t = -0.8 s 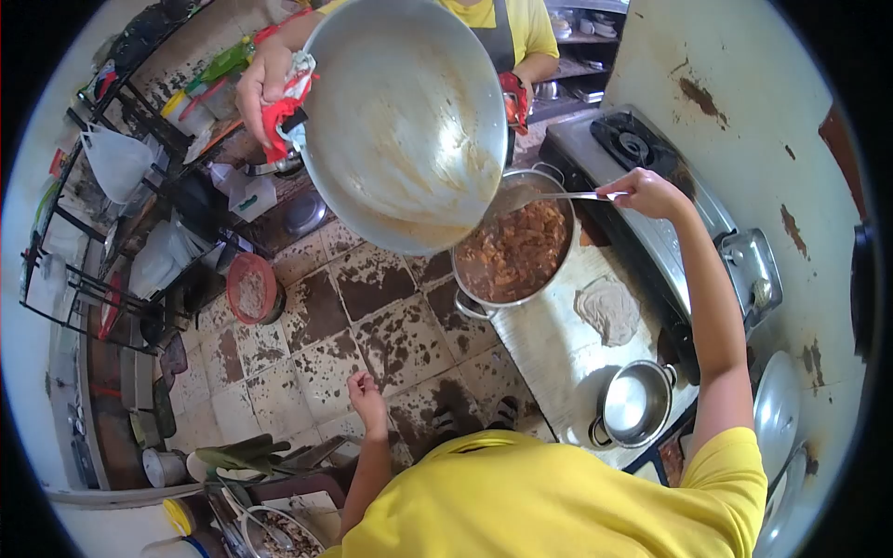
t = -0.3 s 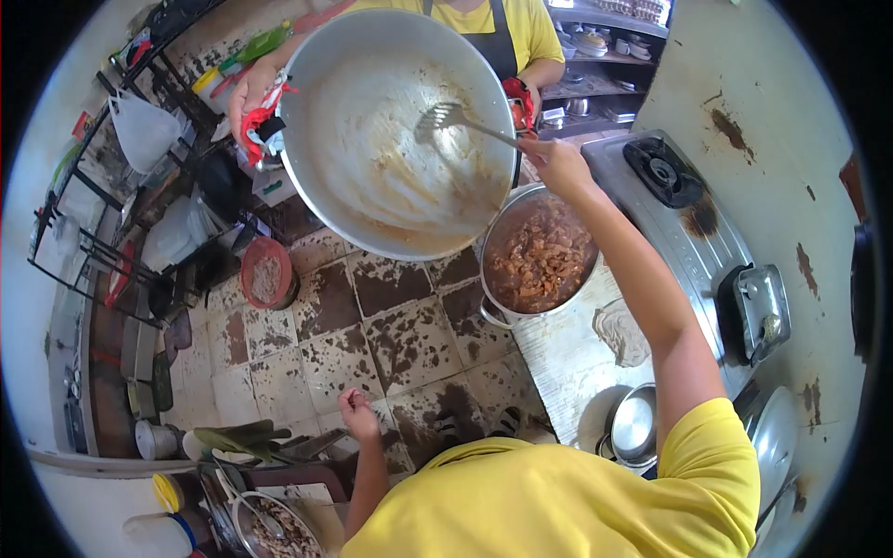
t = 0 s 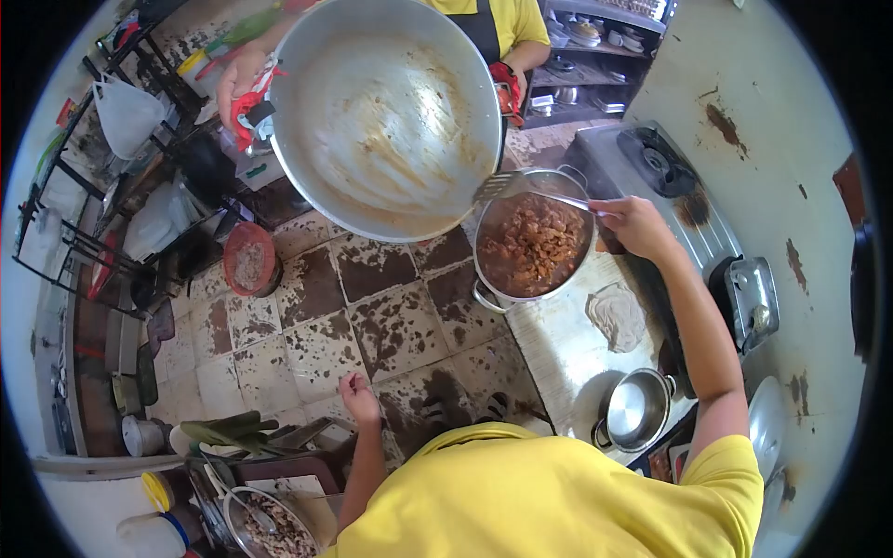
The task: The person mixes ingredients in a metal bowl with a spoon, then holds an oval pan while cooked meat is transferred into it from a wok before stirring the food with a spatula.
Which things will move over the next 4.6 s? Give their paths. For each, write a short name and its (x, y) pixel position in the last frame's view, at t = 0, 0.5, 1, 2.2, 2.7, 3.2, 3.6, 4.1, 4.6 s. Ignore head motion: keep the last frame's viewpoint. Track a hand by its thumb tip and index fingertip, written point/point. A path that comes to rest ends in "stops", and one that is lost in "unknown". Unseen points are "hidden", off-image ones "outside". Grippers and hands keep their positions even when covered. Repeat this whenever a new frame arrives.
slotted metal spatula: (547, 195) (600, 253) (588, 257) (583, 234) (566, 251) (570, 262) (583, 246) (597, 275) (579, 229)
left hand: (357, 376)/(357, 374) (381, 353)/(380, 349) (471, 321)/(476, 317) (486, 305)/(488, 300) (485, 306)/(489, 303) (495, 200)/(488, 201) (453, 148)/(441, 145) (433, 294)/(437, 287) (483, 298)/(487, 292)
right hand: (610, 221)/(594, 207) (648, 282)/(634, 262) (629, 289)/(621, 273) (621, 273)/(615, 259) (590, 298)/(591, 284) (587, 323)/(593, 305) (606, 308)/(610, 292) (631, 317)/(628, 300) (609, 262)/(602, 249)

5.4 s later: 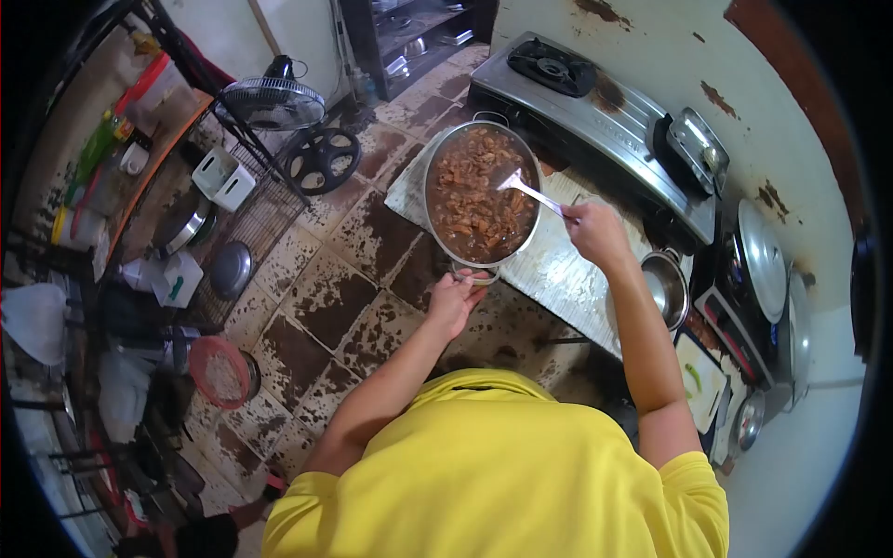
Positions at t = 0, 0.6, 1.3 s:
slotted metal spatula: (539, 197) (518, 249) (514, 198)
right hand: (575, 223)/(566, 213) (561, 289)/(554, 270) (544, 235)/(533, 219)

